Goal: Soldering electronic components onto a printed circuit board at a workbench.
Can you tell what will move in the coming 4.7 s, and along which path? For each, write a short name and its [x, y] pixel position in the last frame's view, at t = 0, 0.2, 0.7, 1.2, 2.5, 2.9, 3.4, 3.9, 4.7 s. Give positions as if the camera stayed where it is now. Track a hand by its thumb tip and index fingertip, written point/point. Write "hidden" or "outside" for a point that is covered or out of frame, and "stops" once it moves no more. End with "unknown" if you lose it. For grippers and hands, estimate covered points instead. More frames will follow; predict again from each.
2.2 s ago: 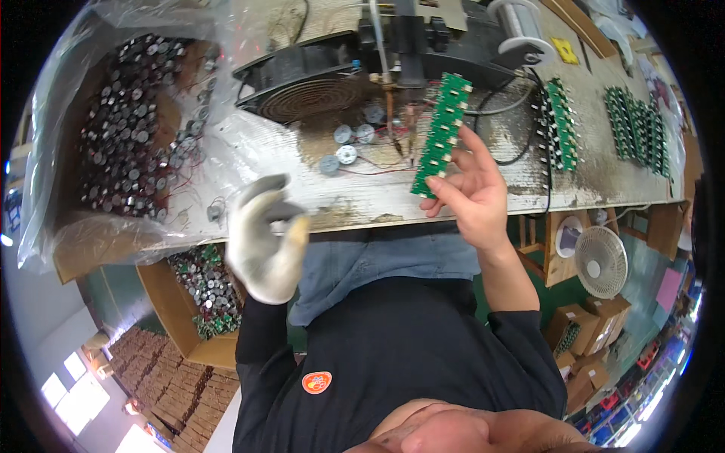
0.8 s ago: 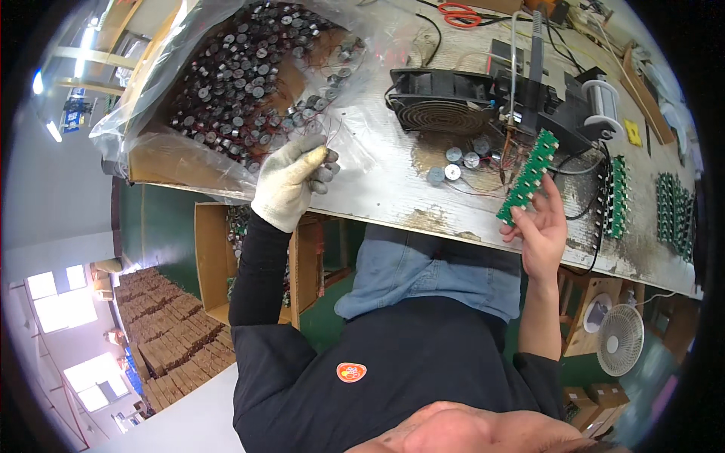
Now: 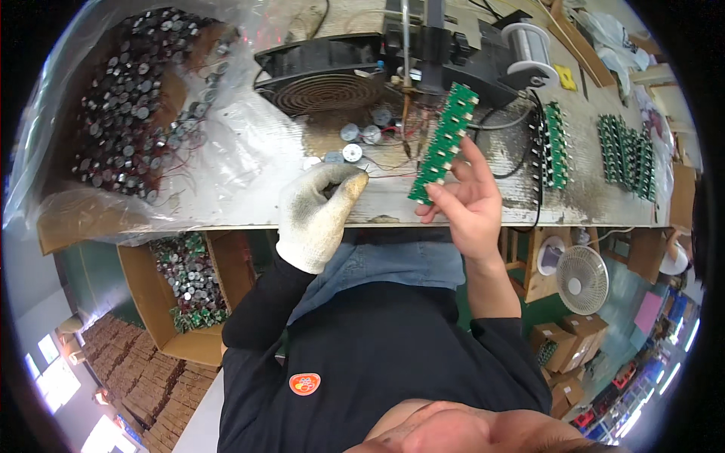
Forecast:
green circuit board strip: [444, 144] [444, 143] [452, 136] hidden [451, 130] [449, 133] [456, 177] [419, 268] [202, 164]
round silver component with wires: [312, 164] [338, 160] [337, 158] hidden [342, 152] [340, 154] [366, 195] hidden hidden
left hand: [358, 181]/[358, 179] [381, 187]/[378, 187] [398, 183]/[393, 185] [401, 177]/[394, 180] [402, 180]/[396, 184] [401, 181]/[396, 183] [386, 228]/[381, 207] [427, 270]/[428, 256] [215, 167]/[234, 143]

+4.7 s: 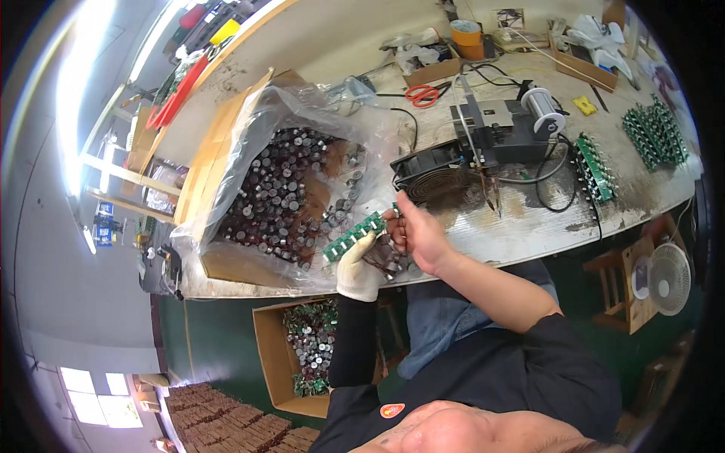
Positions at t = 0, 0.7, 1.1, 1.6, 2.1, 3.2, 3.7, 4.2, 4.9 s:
green circuit board strip: [356, 237] [346, 229] [345, 222] [349, 214] [343, 223] [368, 218] [317, 280] hidden hidden
left hand: [366, 239]/[377, 224] [337, 243]/[341, 227] [333, 234]/[342, 220] [325, 236]/[336, 229] [331, 238]/[344, 230] [372, 242]/[357, 215] [327, 271]/[327, 267] [363, 377]/[335, 369] [306, 157]/[294, 158]
right hand: [391, 210]/[386, 221] [355, 219]/[357, 218] [352, 205]/[351, 209] [345, 216]/[352, 211] [343, 223]/[348, 216] [362, 223]/[369, 203] [407, 279]/[396, 247] [422, 341]/[407, 324] [497, 305]/[493, 294]

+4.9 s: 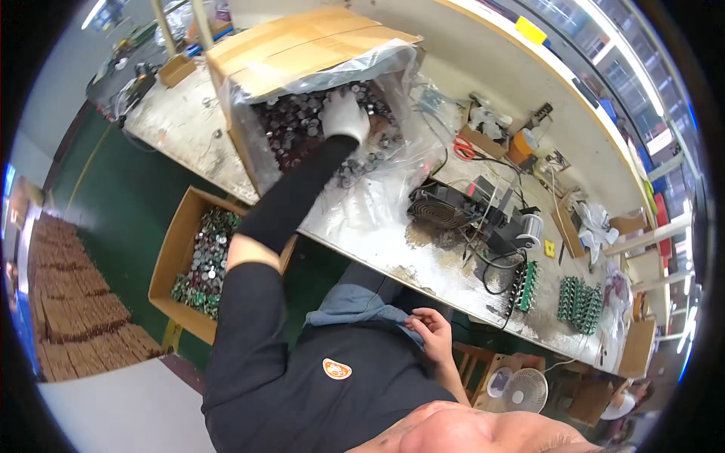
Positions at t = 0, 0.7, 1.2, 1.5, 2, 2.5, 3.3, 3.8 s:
green circuit board strip: hidden hidden hidden hidden hidden hidden [537, 294] [524, 288]
left hand: [362, 110]/[351, 100] [381, 96]/[375, 83] [380, 123]/[373, 101] [377, 145]/[364, 131] [361, 181]/[348, 171] [368, 142]/[362, 129] [366, 140]/[364, 141] [385, 203]/[383, 201]
right hand: [412, 323]/[412, 314] [408, 324]/[409, 320] [418, 332]/[419, 327] [426, 330]/[426, 327] [406, 329]/[405, 326] [393, 327]/[392, 324] [513, 322]/[516, 320] [530, 293]/[533, 289]

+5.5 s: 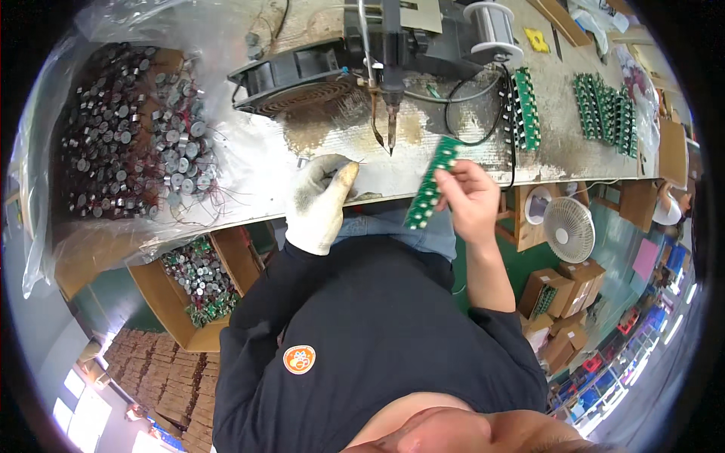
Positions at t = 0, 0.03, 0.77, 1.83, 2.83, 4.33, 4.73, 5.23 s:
green circuit board strip: [432, 182] [426, 185] [396, 192] hidden [396, 194] [403, 165] [407, 166] [398, 166]
round silver component with wires: [301, 163] [302, 163] [313, 163] [314, 163] hidden [319, 118] stops
left hand: [353, 169]/[352, 167] [355, 169]/[354, 167] [371, 163]/[371, 164] [372, 160]/[372, 161] [375, 165]/[371, 165] [235, 216]/[236, 196] [217, 195]/[216, 183] [276, 160]/[274, 151]
right hand: [439, 176]/[440, 173] [432, 177]/[435, 174] [398, 188]/[406, 177] unknown

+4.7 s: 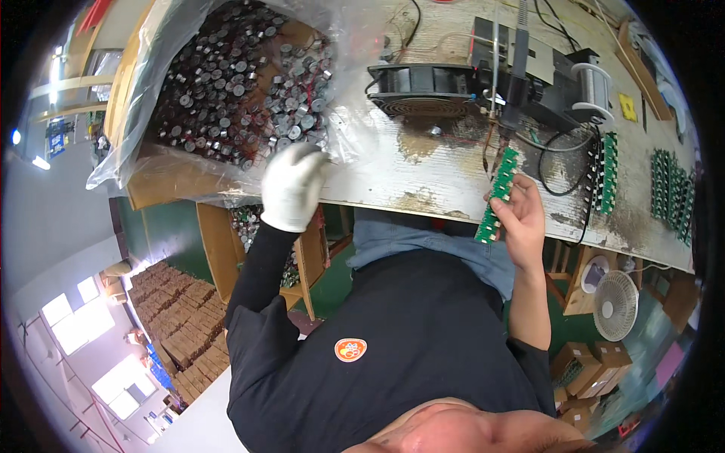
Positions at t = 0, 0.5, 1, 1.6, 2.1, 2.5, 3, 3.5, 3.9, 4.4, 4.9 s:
green circuit board strip: [498, 195] [488, 193] [482, 202] [484, 204] [484, 205] [484, 205] [484, 204] [482, 208] [484, 207] [480, 210] [494, 208]
left hand: [319, 167]/[322, 157] [388, 153]/[387, 145] [461, 189]/[458, 190] [467, 178]/[465, 182] [467, 179]/[465, 182] [468, 179]/[466, 182] [469, 178]/[468, 180] [469, 181]/[466, 185] [470, 182]/[466, 185] [469, 185]/[464, 189] [460, 184]/[459, 171]
right hand: [495, 202]/[507, 177] [484, 202]/[500, 176] [475, 219]/[490, 193] [475, 220]/[492, 196] [475, 221]/[492, 197] [475, 222]/[492, 197] [476, 220]/[492, 197] [473, 224]/[489, 199] [474, 223]/[491, 198] [473, 226]/[489, 201] [486, 219]/[506, 196]

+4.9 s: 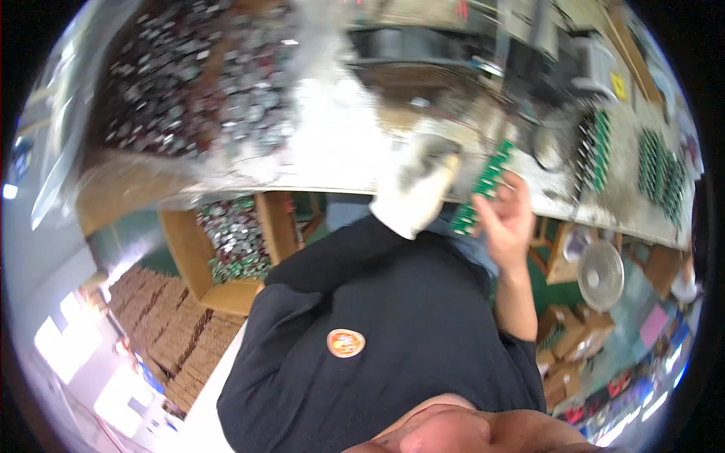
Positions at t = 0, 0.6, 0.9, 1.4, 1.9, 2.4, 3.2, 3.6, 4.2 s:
green circuit board strip: [484, 187] [495, 172] [491, 170] [479, 170] stops
left hand: [448, 163]/[446, 148] [278, 154]/[287, 135] [288, 143]/[305, 127] [304, 140]/[312, 127] [276, 130]/[276, 115] [298, 134]/[308, 121] [347, 114]/[351, 108] [422, 168]/[419, 166] [461, 166]/[457, 168]
right hand: [477, 199]/[496, 173] [491, 181]/[507, 161] [487, 178]/[502, 157] [477, 180]/[488, 157] [476, 180]/[485, 156] [478, 180]/[490, 157] [481, 191]/[494, 155] [477, 198]/[487, 160] [476, 197]/[490, 159]

